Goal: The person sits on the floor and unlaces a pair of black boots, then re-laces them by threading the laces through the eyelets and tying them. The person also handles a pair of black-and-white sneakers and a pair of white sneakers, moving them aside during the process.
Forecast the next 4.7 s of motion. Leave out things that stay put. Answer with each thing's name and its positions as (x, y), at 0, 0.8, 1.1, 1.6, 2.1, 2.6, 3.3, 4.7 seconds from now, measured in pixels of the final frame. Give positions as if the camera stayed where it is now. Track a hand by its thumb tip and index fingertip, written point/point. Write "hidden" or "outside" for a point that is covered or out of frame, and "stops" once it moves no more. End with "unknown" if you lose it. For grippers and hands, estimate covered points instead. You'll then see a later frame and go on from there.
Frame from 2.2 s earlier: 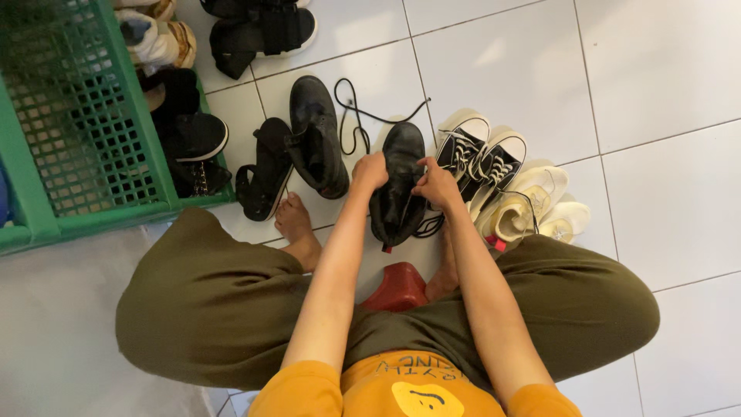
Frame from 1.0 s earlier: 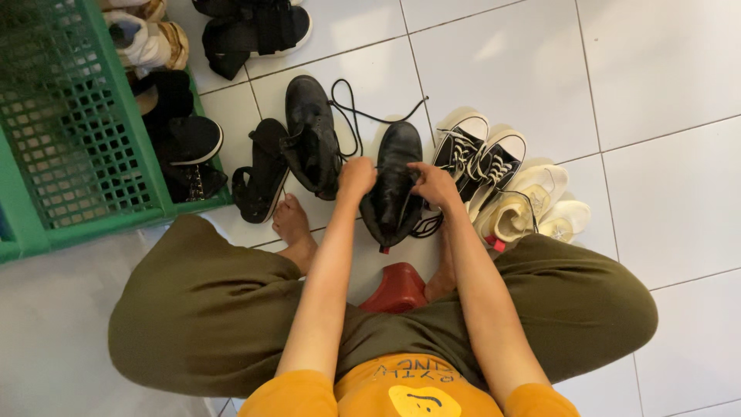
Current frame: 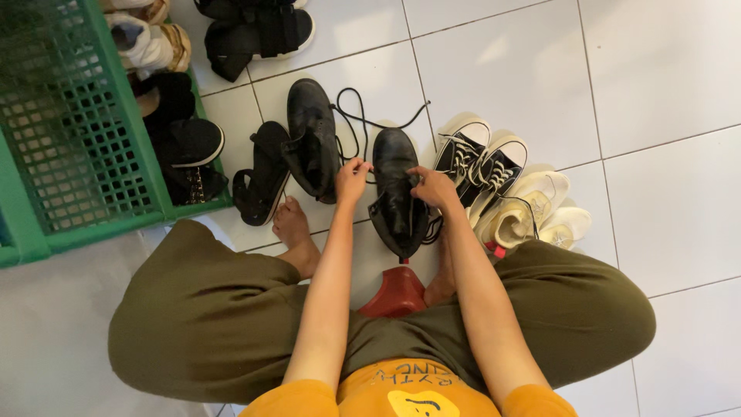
black shoelace: (361, 130) (388, 161) (367, 151) (408, 159) (362, 168) (404, 172) (411, 173) (419, 172)
left hand: (367, 164)/(367, 168) (399, 171)/(406, 172) (357, 135)/(371, 129) (390, 181)/(400, 181) (359, 134)/(370, 130) (403, 165)/(402, 163) (401, 172)/(397, 176) (413, 170)/(408, 169)
right hand: (415, 194)/(410, 173) (401, 151)/(394, 143) (388, 209)/(381, 209) (411, 142)/(401, 151) (375, 192)/(373, 200) (400, 190)/(410, 178) (430, 189)/(422, 175) (425, 175)/(422, 173)

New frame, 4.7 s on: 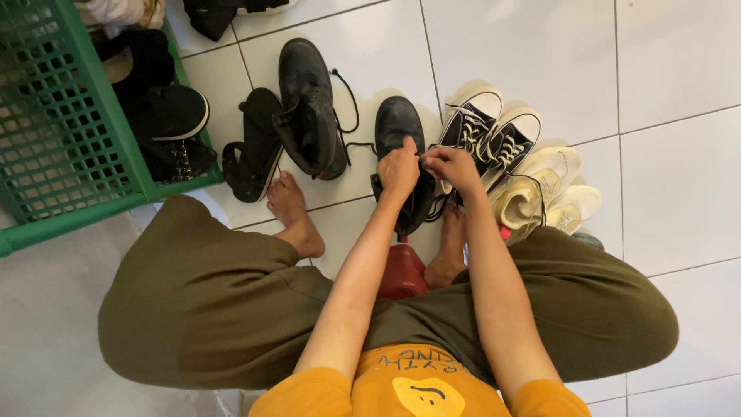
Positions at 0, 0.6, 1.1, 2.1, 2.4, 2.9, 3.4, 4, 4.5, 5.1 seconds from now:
black shoelace: (421, 156) (431, 150) (401, 161) (371, 158) (387, 164) (405, 163) (420, 155) (428, 151) (407, 137) (409, 124)
left hand: (416, 154)/(410, 153) (394, 143)/(392, 137) (374, 155)/(374, 154) (353, 134)/(362, 128) (341, 135)/(349, 128) (336, 130)/(341, 122) (410, 155)/(414, 141) (428, 159)/(435, 139) (357, 121)/(360, 119) (393, 174)/(380, 162)
right hand: (428, 160)/(425, 158) (476, 130)/(478, 136) (417, 167)/(416, 152) (413, 171)/(412, 161) (453, 145)/(456, 144) (468, 140)/(475, 147) (422, 156)/(429, 154) (430, 147)/(437, 145) (453, 151)/(448, 150) (441, 132)/(443, 129)

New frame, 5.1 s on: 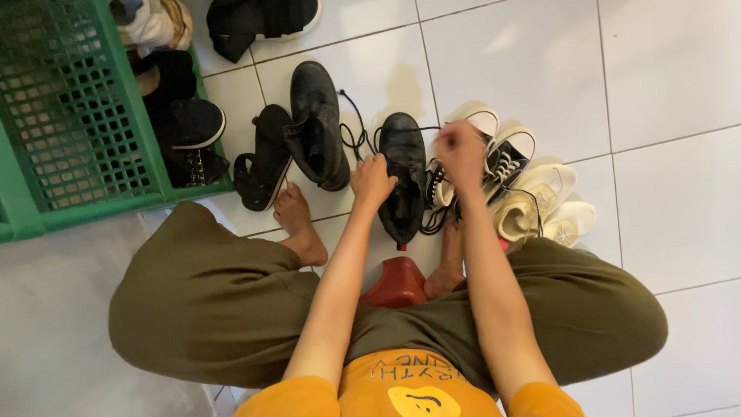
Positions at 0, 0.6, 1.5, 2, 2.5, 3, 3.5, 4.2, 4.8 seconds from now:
black shoelace: (411, 130) (428, 133) (417, 134) (416, 148) (407, 153) (399, 159) (399, 158) (404, 162) (404, 168)
left hand: (396, 179)/(383, 167) (388, 173)/(388, 168) (401, 183)/(402, 176) (401, 185)/(400, 182) (395, 188)/(398, 179) (400, 187)/(402, 181) (402, 192)/(403, 183) (401, 172)/(399, 170) (400, 174)/(399, 171)
right hand: (442, 137)/(444, 134) (439, 156)/(450, 157) (425, 165)/(425, 162) (427, 151)/(426, 151) (415, 163)/(417, 167) (409, 168)/(400, 158) (408, 168)/(408, 165) (419, 173)/(416, 169) (412, 173)/(412, 169)

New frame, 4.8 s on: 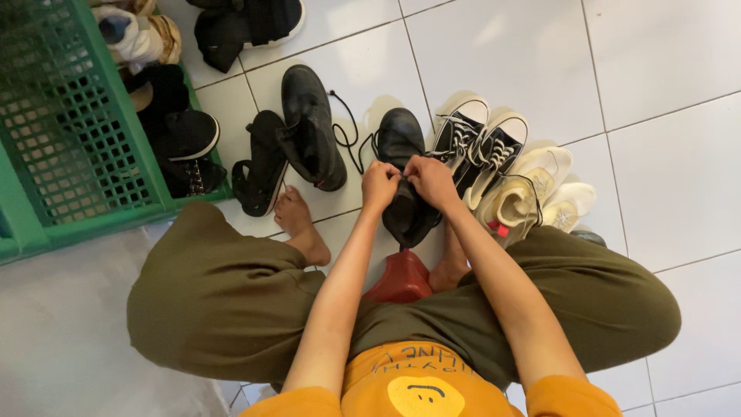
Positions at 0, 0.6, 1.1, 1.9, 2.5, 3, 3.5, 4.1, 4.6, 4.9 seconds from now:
black shoelace: (402, 170) (397, 173) (401, 170) (404, 177) (397, 174) (395, 173) (396, 174) (392, 173) (396, 171) (388, 163)
left hand: (398, 176)/(397, 173) (393, 179)/(394, 177) (395, 181)/(395, 179) (398, 184)/(396, 183) (392, 181)/(392, 182) (395, 183)/(392, 180) (393, 195)/(399, 185) (404, 206)/(410, 193) (411, 213)/(416, 201) (413, 217)/(417, 204)
right hand: (410, 175)/(410, 171) (408, 185)/(404, 179) (414, 180)/(410, 177) (412, 186)/(410, 180) (405, 186)/(402, 179) (406, 183)/(403, 181) (406, 179)/(403, 170) (403, 181)/(399, 175) (409, 177)/(408, 177) (397, 165)/(399, 166)

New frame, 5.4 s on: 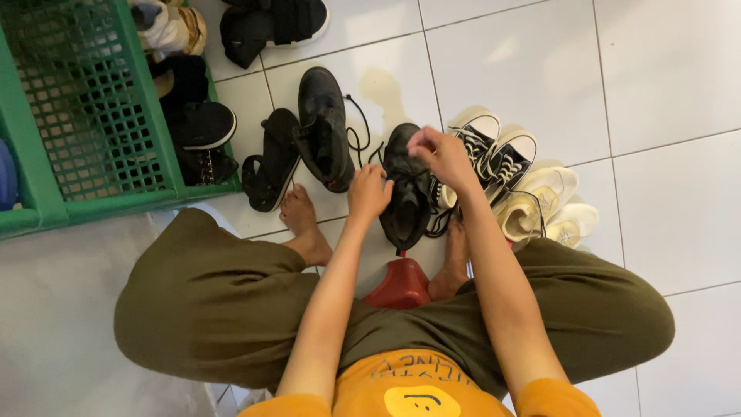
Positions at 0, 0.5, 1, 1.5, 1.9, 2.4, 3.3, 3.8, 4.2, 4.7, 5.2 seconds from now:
black shoelace: (399, 161) (391, 175) (390, 174) (391, 172) (390, 174) (390, 175) (363, 175) (362, 188) (371, 174) (368, 167) (367, 164)
left hand: (391, 181)/(383, 175) (381, 185)/(383, 177) (383, 185)/(386, 176) (382, 183)/(386, 175) (383, 184)/(386, 174) (384, 180)/(386, 173) (304, 130)/(306, 128) (397, 181)/(390, 180) (386, 173)/(387, 184) (324, 140)/(330, 147) (390, 174)/(394, 170)
right hand: (414, 149)/(414, 144) (400, 176)/(402, 173) (397, 175)/(399, 171) (402, 174)/(405, 169) (396, 175)/(400, 170) (395, 177)/(401, 169) (421, 198)/(425, 162) (422, 192)/(421, 168) (423, 193)/(422, 168) (433, 192)/(430, 169) (431, 193)/(425, 168)

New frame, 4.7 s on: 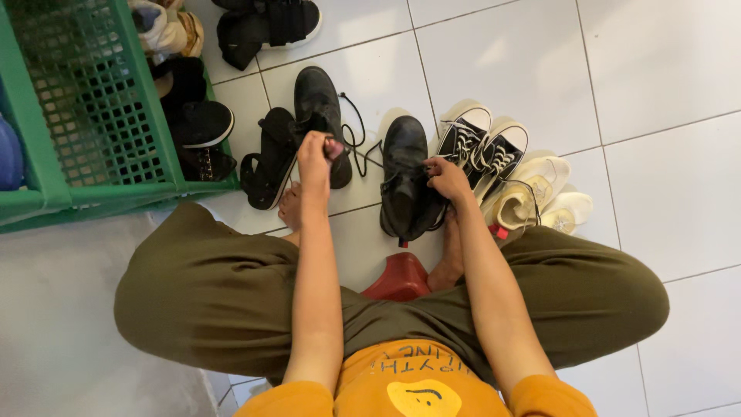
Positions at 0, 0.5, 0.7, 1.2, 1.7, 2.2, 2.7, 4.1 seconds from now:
black shoelace: (365, 158) (364, 157) (365, 154) (367, 157) (368, 165) (370, 169) (384, 165) (370, 165)
left hand: (321, 132)/(327, 139) (386, 167)/(391, 163) (384, 168)/(381, 160) (390, 172)/(383, 172) (369, 171)/(367, 177) (377, 184)/(377, 187) (393, 147)/(393, 150) (365, 132)/(379, 131)
right hand: (430, 185)/(426, 162) (428, 185)/(422, 160) (427, 185)/(421, 160) (428, 186)/(421, 160) (431, 185)/(420, 162) (433, 185)/(408, 180) (418, 177)/(408, 168) (379, 189)/(377, 185)

